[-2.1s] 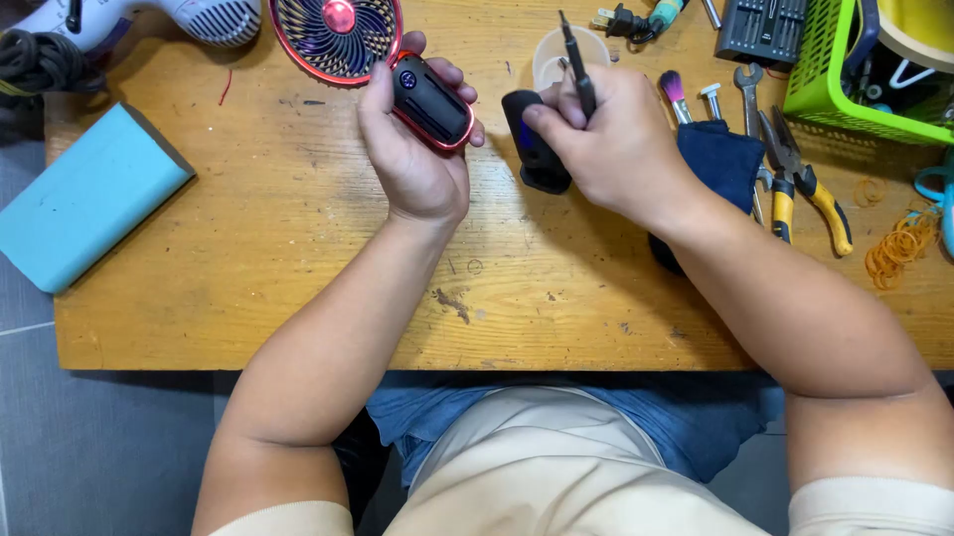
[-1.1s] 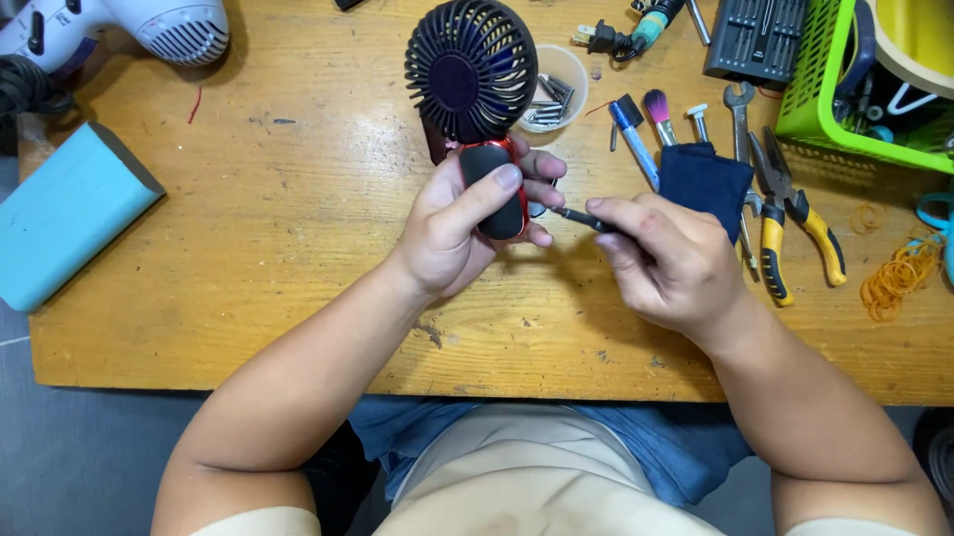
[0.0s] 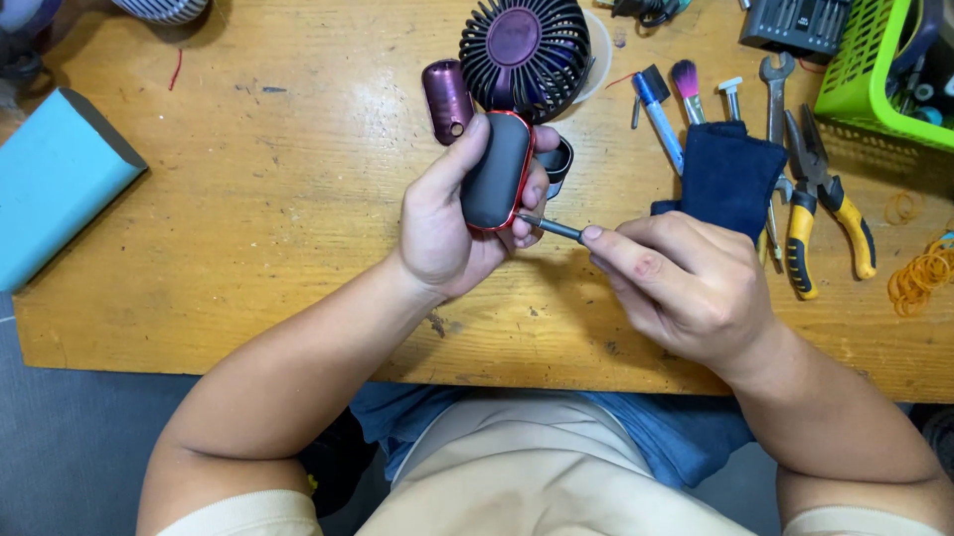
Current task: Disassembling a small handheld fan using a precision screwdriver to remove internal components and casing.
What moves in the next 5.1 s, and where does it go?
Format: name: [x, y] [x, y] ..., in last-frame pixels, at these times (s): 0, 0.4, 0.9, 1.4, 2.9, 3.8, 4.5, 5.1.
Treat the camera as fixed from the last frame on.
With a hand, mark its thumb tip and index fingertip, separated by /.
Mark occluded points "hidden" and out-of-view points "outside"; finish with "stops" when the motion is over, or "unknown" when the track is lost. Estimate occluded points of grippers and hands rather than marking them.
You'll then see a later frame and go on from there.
red and black handheld fan: [516, 89] [500, 90] [509, 93] [513, 92] [543, 115] [493, 104] [427, 125] [427, 109]
grey precision screwdriver: [604, 243] [607, 241] [617, 243] [605, 243] [639, 222] [654, 228] [625, 230] [668, 213]
dark grey handle cover: [496, 170] [490, 167] [503, 170] [508, 173] [526, 209] [562, 173] [526, 137] [533, 139]
left hand: [478, 117]/[555, 142] [471, 119]/[544, 131] [483, 124]/[543, 133] [479, 121]/[549, 137] [511, 148]/[562, 170] [541, 184]/[533, 119] [521, 168]/[493, 111] [513, 157]/[490, 91]
right hand: [599, 258]/[587, 234] [609, 251]/[583, 235] [613, 247]/[585, 236] [604, 250]/[585, 233] [631, 226]/[621, 217] [649, 232]/[636, 212] [623, 231]/[599, 221] [623, 234]/[662, 229]

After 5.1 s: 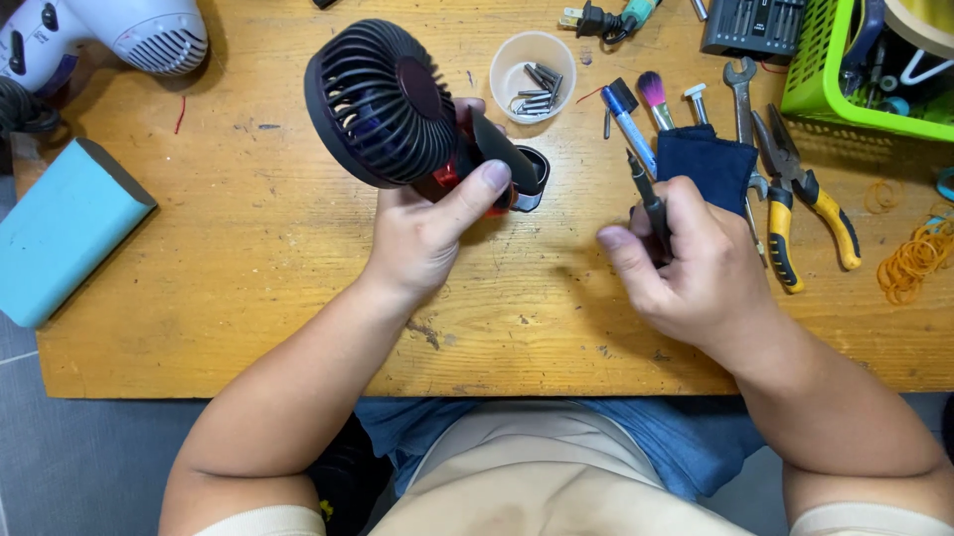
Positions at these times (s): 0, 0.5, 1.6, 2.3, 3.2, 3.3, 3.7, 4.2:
red and black handheld fan: [414, 131] [363, 66] [431, 99] [434, 136] [507, 134] [510, 133] [575, 206] [562, 227]
grey precision screwdriver: [653, 213] [621, 231] [618, 227] [610, 233] [609, 237] [610, 237] [707, 182] [669, 176]
dark grey handle cover: [504, 152] [386, 102] [391, 133] stops
small round red hub cap: hidden hidden hidden hidden [479, 97] [481, 99] [583, 190] [571, 211]
left hand: [497, 170]/[473, 110] [407, 110]/[377, 114] [398, 125]/[491, 116] [496, 189]/[491, 135] [510, 208]/[533, 179] [513, 210]/[533, 180] [572, 267]/[574, 181] [540, 211]/[549, 157]
right hand: [611, 236]/[649, 229] [582, 249]/[622, 248] [601, 239]/[618, 229] [594, 240]/[592, 204] [602, 247]/[590, 211] [603, 248]/[591, 212] [614, 237]/[681, 211] [598, 233]/[654, 223]

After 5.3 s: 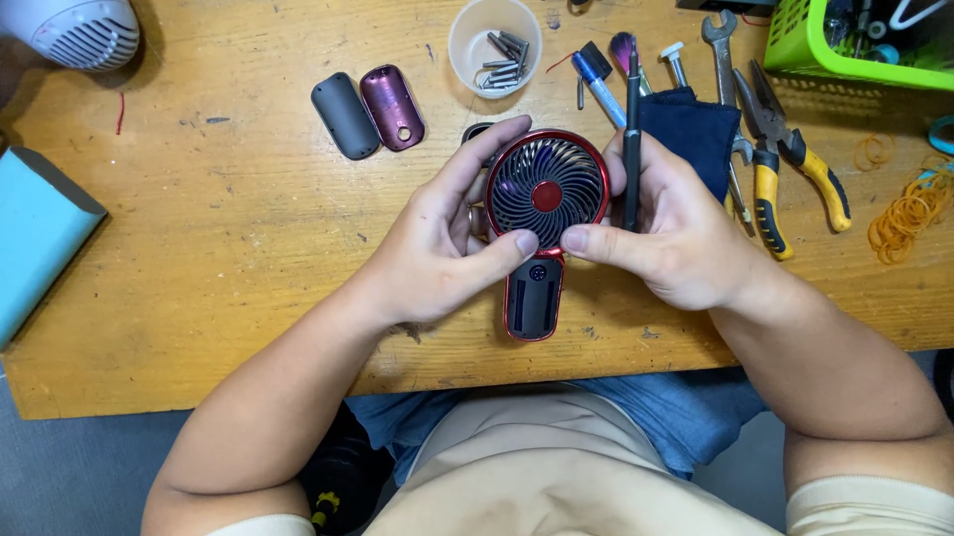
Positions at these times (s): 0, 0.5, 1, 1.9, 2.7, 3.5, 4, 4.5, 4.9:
red and black handheld fan: [543, 223] [576, 280] [579, 267] [561, 268] [568, 288] [576, 281] [551, 281] [561, 245] [546, 222]
grey precision screwdriver: [632, 149] [626, 164] [670, 149] [666, 175] [636, 166] [643, 135] [663, 171] [717, 158] [679, 155]
small round red hub cap: [546, 195] [565, 257] [568, 233] [558, 241] [558, 262] [563, 253] [541, 263] [559, 236] [542, 217]
left hand: [531, 237]/[520, 124] [502, 183]/[488, 213] [515, 219]/[552, 165] [516, 213]/[550, 167] [529, 225]/[520, 230] [514, 219]/[534, 196] [511, 213]/[557, 183] [534, 269]/[539, 151] [520, 253]/[506, 127]
right hand: [567, 237]/[618, 193] [574, 210]/[611, 217] [610, 183]/[638, 207] [596, 201]/[630, 225] [570, 201]/[609, 217] [593, 194]/[618, 193] [583, 226]/[624, 211] [625, 204]/[666, 200] [587, 233]/[640, 204]

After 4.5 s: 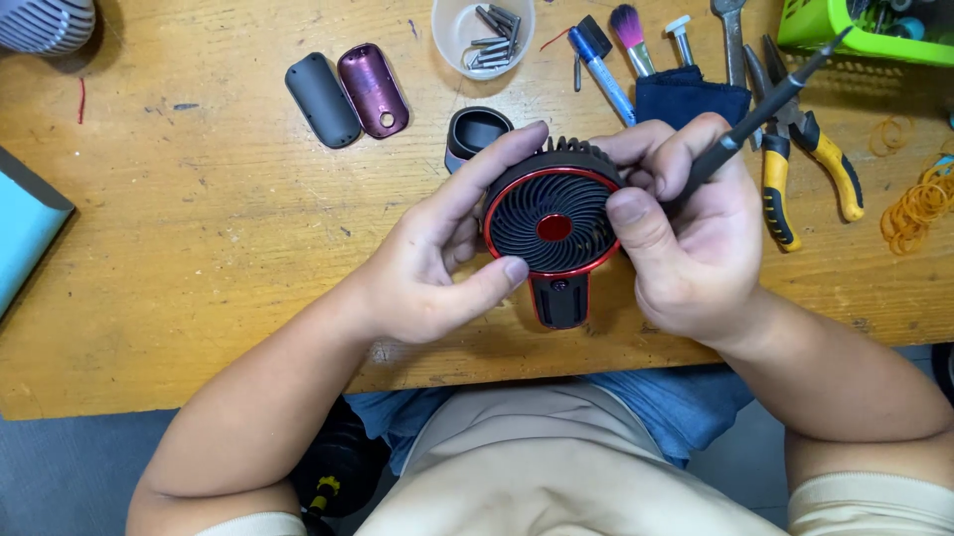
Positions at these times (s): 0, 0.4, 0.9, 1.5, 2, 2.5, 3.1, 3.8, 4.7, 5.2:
red and black handheld fan: [555, 238] [539, 213] [546, 208] [527, 242] [523, 246] [509, 204] [483, 192] [494, 197] [507, 205] [506, 207]
grey precision screwdriver: [726, 144] [684, 140] [653, 132] [683, 172] [681, 171] [641, 162] [654, 210] [661, 227] [683, 214] [679, 223]
small round red hub cap: [553, 228] [535, 207] [538, 177] [514, 213] [512, 219] [502, 174] [475, 152] [488, 161] [503, 171] [499, 167]
left hand: [525, 263]/[532, 134] [511, 245]/[496, 109] [526, 261]/[480, 98] [450, 227]/[517, 110] [453, 235]/[519, 110] [497, 197]/[483, 86] [473, 167]/[458, 84] [474, 169]/[466, 78] [487, 180]/[481, 84] [481, 177]/[481, 86]
right hand: [624, 195]/[669, 189] [583, 224]/[641, 193] [596, 190]/[625, 186] [579, 284]/[644, 212] [573, 293]/[643, 215] [590, 191]/[624, 188] [613, 243]/[645, 191] [612, 222]/[604, 188] [630, 209]/[614, 182] [639, 221]/[625, 188]

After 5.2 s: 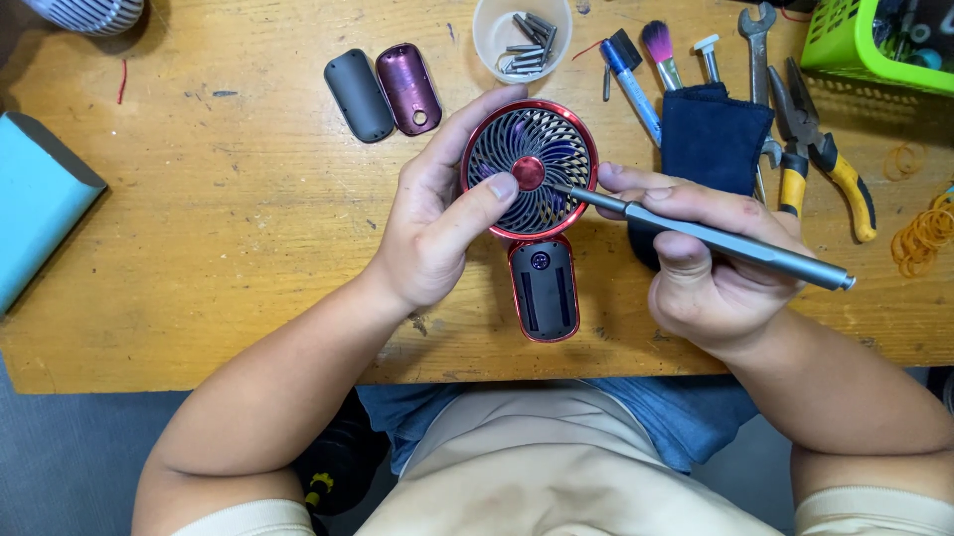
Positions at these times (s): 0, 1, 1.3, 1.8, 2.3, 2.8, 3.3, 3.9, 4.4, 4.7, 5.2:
grey precision screwdriver: [704, 234] [691, 236] [689, 237] [709, 236] [699, 234] [706, 218] [686, 201] [715, 211] [719, 218] [709, 229] [698, 219]
left hand: [511, 181]/[514, 94] [505, 174]/[517, 91] [508, 173]/[520, 91] [511, 175]/[520, 91] [511, 176]/[513, 81] [515, 177]/[515, 80] [505, 175]/[514, 79] [515, 180]/[516, 76] [522, 184]/[517, 77] [521, 180]/[517, 83] [530, 192]/[516, 86]
right hand: [665, 229]/[650, 198] [662, 232]/[644, 200] [664, 233]/[641, 200] [678, 227]/[659, 202] [661, 228]/[649, 194] [662, 216]/[643, 188] [664, 204]/[649, 177] [684, 209]/[660, 186] [678, 215]/[655, 187] [669, 227]/[649, 198] [659, 219]/[643, 188]

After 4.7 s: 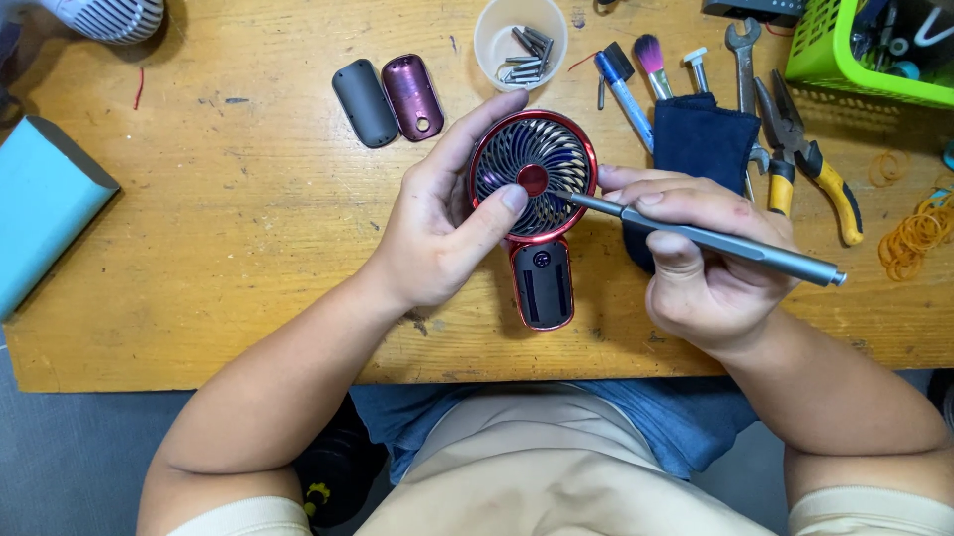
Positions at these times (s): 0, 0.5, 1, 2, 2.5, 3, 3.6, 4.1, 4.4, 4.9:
red and black handheld fan: [535, 213] [529, 207] [518, 213] [525, 215] [515, 212] [511, 214] [507, 217] [510, 217] [516, 219] [536, 207]
grey precision screwdriver: [698, 235] [687, 226] [660, 250] [689, 250] [678, 228] [670, 241] [658, 257] [654, 272] [653, 246] [676, 199]
small round red hub cap: [532, 180] [522, 173] [512, 177] [524, 187] [511, 180] [507, 179] [504, 190] [510, 194] [453, 223] [461, 188]
left hand: [519, 189]/[515, 97] [527, 200]/[514, 100] [523, 196]/[515, 112] [531, 208]/[517, 107] [522, 199]/[510, 105] [519, 200]/[510, 105] [521, 208]/[513, 114] [522, 208]/[515, 116] [530, 208]/[522, 115] [499, 142]/[527, 105]
right hand: [660, 233]/[641, 206] [651, 226]/[635, 197] [636, 250]/[623, 216] [645, 248]/[638, 215] [641, 227]/[625, 201] [637, 240]/[621, 213] [627, 264]/[614, 226] [605, 266]/[610, 229] [616, 252]/[609, 216] [651, 206]/[643, 180]

